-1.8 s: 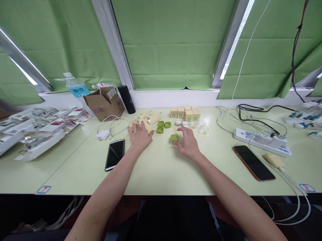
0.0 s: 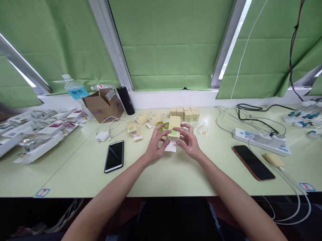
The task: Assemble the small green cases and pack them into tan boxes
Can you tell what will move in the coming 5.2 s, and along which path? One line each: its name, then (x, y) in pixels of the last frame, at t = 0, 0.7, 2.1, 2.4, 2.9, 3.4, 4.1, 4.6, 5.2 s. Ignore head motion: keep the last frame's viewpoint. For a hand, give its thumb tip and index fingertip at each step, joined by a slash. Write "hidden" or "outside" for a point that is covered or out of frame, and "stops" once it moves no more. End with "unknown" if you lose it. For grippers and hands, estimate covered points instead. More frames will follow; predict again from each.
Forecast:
green case with clear lid: (174, 139) (174, 139) (174, 139) (174, 139) (174, 139) (174, 139) (188, 126) (182, 132) (175, 136)
small tan box: (174, 128) (173, 130) (172, 128) (173, 128) (172, 126) (159, 128) (174, 144) stops
left hand: (168, 140)/(171, 132) (168, 140)/(171, 132) (169, 140)/(166, 133) (170, 140)/(167, 133) (170, 141)/(166, 133) (161, 133)/(151, 123) (166, 143)/(167, 130) (171, 146)/(174, 139) (170, 143)/(173, 136)
right hand: (175, 140)/(173, 130) (175, 139)/(173, 130) (172, 144)/(172, 131) (173, 142)/(172, 131) (171, 143)/(168, 133) (176, 140)/(174, 128) (185, 129)/(187, 122) (181, 138)/(182, 126) (176, 142)/(175, 129)

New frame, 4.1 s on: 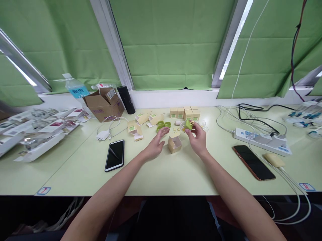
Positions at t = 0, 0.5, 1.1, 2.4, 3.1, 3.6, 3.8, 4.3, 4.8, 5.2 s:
green case with clear lid: (188, 125) (182, 132) (175, 136) (172, 142) (172, 143) hidden hidden hidden hidden hidden
left hand: (167, 142)/(168, 130) (172, 145)/(174, 138) (170, 143)/(173, 136) (169, 143)/(171, 129) (168, 142)/(170, 130) (171, 139)/(164, 134) (170, 139)/(166, 132) (169, 140)/(169, 139) (167, 144)/(168, 144) (167, 145)/(168, 146)
right hand: (186, 128)/(187, 121) (181, 138)/(183, 126) (176, 141)/(175, 129) (176, 139)/(173, 141) (180, 134)/(179, 131) (174, 140)/(176, 132) (174, 139)/(175, 132) (176, 143)/(173, 139) (175, 143)/(174, 143) (176, 144)/(175, 145)

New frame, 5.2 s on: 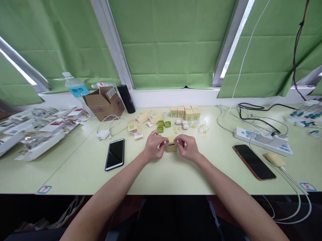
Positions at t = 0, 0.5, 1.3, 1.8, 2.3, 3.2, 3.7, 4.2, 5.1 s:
small tan box: (171, 145) (171, 145) (171, 144) (172, 143) (171, 141) (171, 139) (179, 111) (183, 111) (174, 112)
left hand: (167, 144)/(168, 145) (166, 144)/(168, 145) (164, 144)/(169, 147) (161, 140)/(167, 135) (159, 138)/(163, 134) (169, 141)/(172, 130) (176, 114)/(178, 106) (180, 116)/(182, 108) (168, 125)/(171, 122)
right hand: (176, 143)/(175, 144) (178, 144)/(175, 145) (177, 141)/(177, 150) (177, 141)/(176, 148) (180, 137)/(179, 139) (181, 136)/(180, 137) (179, 138)/(178, 138) (177, 138)/(176, 138) (174, 145)/(176, 148)

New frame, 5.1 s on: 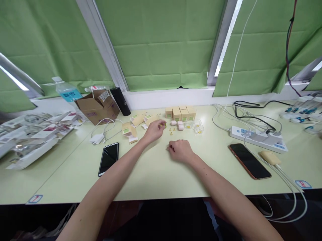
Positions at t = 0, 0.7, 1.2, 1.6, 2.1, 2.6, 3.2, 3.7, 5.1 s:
green case base: (162, 126) (162, 126) (162, 126) (165, 120) (157, 131) (160, 132) (162, 134) (165, 136) (169, 139)
small yellow-green insert: (171, 133) (171, 133) (171, 133) (171, 133) (171, 133) (173, 134) (178, 133) (176, 136) (171, 139)
left hand: (163, 126)/(166, 124) (153, 134)/(154, 127) (164, 129)/(161, 124) (166, 125)/(166, 119) (159, 134)/(158, 125) (163, 136)/(157, 126) (167, 139)/(162, 128) (168, 141)/(166, 131) (170, 143)/(170, 133)
right hand: (170, 147)/(172, 150) (172, 148)/(171, 150) (171, 148)/(170, 149) (171, 145)/(170, 146) (174, 142)/(171, 140) (177, 141)/(171, 138) (177, 132)/(180, 130) (176, 132)/(178, 132) (174, 138)/(169, 139)

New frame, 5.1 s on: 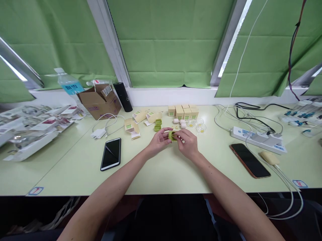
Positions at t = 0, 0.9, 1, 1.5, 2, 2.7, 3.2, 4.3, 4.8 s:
left hand: (173, 140)/(173, 131) (172, 136)/(170, 129) (172, 135)/(169, 128) (171, 133)/(169, 134) (169, 131)/(167, 134) (171, 138)/(171, 129) stops
right hand: (177, 136)/(172, 136) (178, 136)/(172, 132) (178, 137)/(174, 129) (174, 139)/(173, 130) (174, 138)/(173, 130) (174, 137)/(174, 132) (176, 137)/(171, 135) (175, 137)/(170, 135) (174, 137)/(169, 134)

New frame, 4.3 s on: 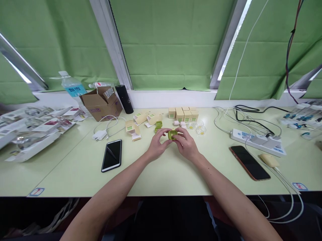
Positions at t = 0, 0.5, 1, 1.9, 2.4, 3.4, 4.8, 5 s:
green case base: (172, 135) (172, 135) (166, 130) stops
pinkish-white rounded insert: (176, 123) (176, 123) (176, 123) (175, 121) (175, 117) (173, 132) (170, 133) (170, 134)
left hand: (172, 139)/(172, 131) (173, 139)/(171, 131) (168, 135)/(163, 128) (170, 137)/(164, 130) (169, 136)/(163, 129) (168, 135)/(169, 125) stops
right hand: (176, 138)/(170, 137) (175, 139)/(169, 136) (183, 134)/(181, 124) (177, 126)/(174, 121) (177, 120)/(175, 117) (173, 132)/(172, 131) (171, 133)/(170, 130) (170, 138)/(170, 127)

